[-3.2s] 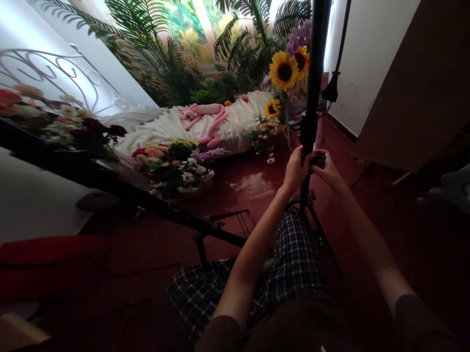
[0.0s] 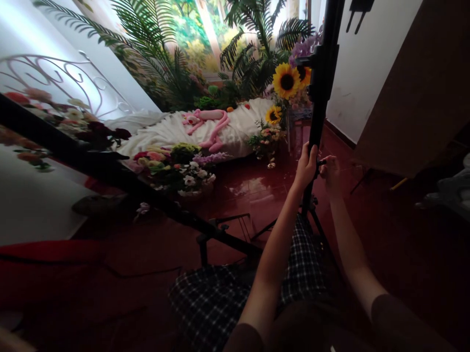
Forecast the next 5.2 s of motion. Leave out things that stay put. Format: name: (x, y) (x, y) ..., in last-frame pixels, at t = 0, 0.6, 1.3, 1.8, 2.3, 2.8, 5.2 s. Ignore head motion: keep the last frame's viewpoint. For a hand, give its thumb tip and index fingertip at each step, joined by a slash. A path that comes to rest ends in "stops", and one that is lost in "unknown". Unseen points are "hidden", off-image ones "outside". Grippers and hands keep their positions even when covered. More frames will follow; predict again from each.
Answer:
black light stand: (315, 139) (314, 147) (249, 173) (228, 221) stops
black light stand: (121, 179) (121, 179) (124, 187) (121, 203) (116, 203) (105, 207) (121, 214)
left hand: (316, 145)/(318, 143) (234, 183)/(237, 178) (145, 197)/(179, 199) (143, 201)/(174, 205) (145, 200)/(175, 206) (143, 204)/(176, 206) (142, 199)/(175, 205)

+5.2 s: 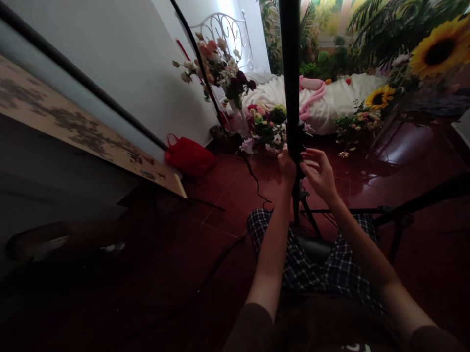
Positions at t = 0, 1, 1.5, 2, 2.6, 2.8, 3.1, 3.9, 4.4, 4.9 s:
black light stand: (430, 198) (430, 198) (430, 198) (430, 198) (430, 198) (430, 198) outside outside outside outside
black light stand: (295, 145) (294, 144) (293, 143) (296, 144) (307, 124) stops
left hand: (284, 140)/(296, 155) (281, 140)/(302, 154) (280, 143)/(302, 155) (292, 181)/(294, 174) (436, 188)/(420, 168) outside outside outside outside outside
right hand: (298, 164)/(301, 155) (305, 168)/(315, 183) (307, 174)/(317, 184) (383, 234)/(388, 245) (411, 235)/(409, 246) (417, 242)/(416, 254) (460, 225)/(444, 237) outside outside outside

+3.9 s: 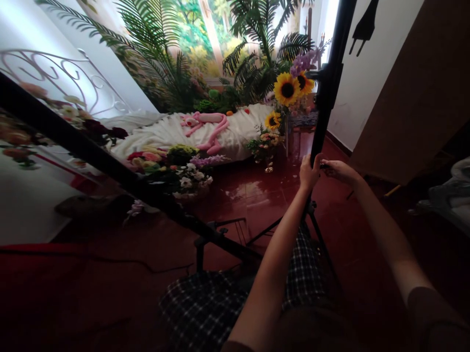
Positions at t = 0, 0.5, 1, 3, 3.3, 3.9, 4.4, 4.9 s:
black light stand: (318, 143) (317, 143) (317, 146) (316, 153) stops
left hand: (319, 154)/(318, 160) (319, 154)/(319, 160) (320, 155)/(318, 160) (322, 166)/(317, 156) (323, 164)/(315, 158) (323, 163)/(316, 155) (323, 163)/(315, 159) (321, 166)/(315, 159)
right hand: (321, 161)/(322, 166) (326, 170)/(323, 165) (326, 167)/(323, 167) (304, 141)/(315, 128) (324, 152)/(323, 151) (329, 159)/(323, 157) (319, 158)/(321, 160) (319, 160)/(321, 161)

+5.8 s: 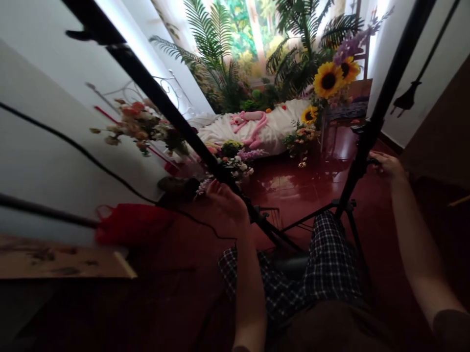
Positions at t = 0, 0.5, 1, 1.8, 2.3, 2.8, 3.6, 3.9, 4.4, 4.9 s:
black light stand: (211, 162) (226, 174) (224, 177) (222, 179) (225, 178) (229, 176) (222, 175) (222, 177) stops
left hand: (221, 185)/(219, 182) (227, 185)/(240, 186) (225, 187)/(238, 188) unknown
right hand: (370, 156)/(368, 154) (379, 170)/(367, 174) (255, 193)/(262, 205) (237, 205)/(253, 205) (247, 208)/(252, 198) (241, 207)/(245, 208) (235, 206)/(243, 207) (241, 213)/(250, 201) (243, 189)/(246, 207) (241, 198)/(248, 203)

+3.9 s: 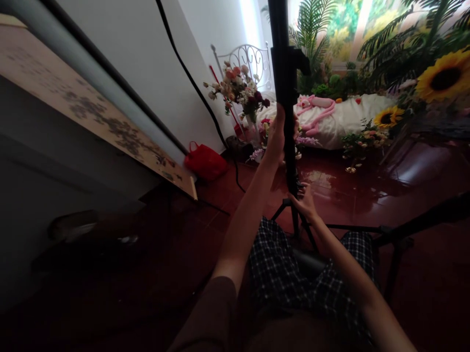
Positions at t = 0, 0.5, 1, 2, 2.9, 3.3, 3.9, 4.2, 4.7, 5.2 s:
black light stand: (433, 215) (433, 215) (433, 215) (433, 215) (433, 215) (433, 215) outside outside outside outside
black light stand: (290, 154) (290, 154) (291, 156) (289, 152) (291, 145) stops
left hand: (280, 99)/(295, 119) (276, 106)/(296, 125) (281, 118)/(296, 133) (293, 151)/(297, 163) (320, 229)/(316, 218) (427, 216)/(421, 205) outside/(467, 187) outside outside/(469, 190) outside/(469, 191)
right hand: (288, 193)/(298, 185) (302, 173)/(297, 190) (296, 180)/(301, 188) (298, 177)/(300, 200) (353, 225)/(352, 235) (429, 273)/(419, 282) outside outside outside outside

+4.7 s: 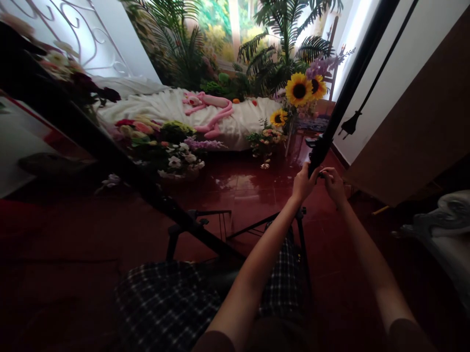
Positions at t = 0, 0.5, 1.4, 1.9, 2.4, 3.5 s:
right hand: (324, 172)/(321, 173) (327, 181)/(326, 178) (322, 118)/(324, 123) (325, 172)/(323, 167) (326, 177)/(323, 172) (319, 172)/(335, 180)

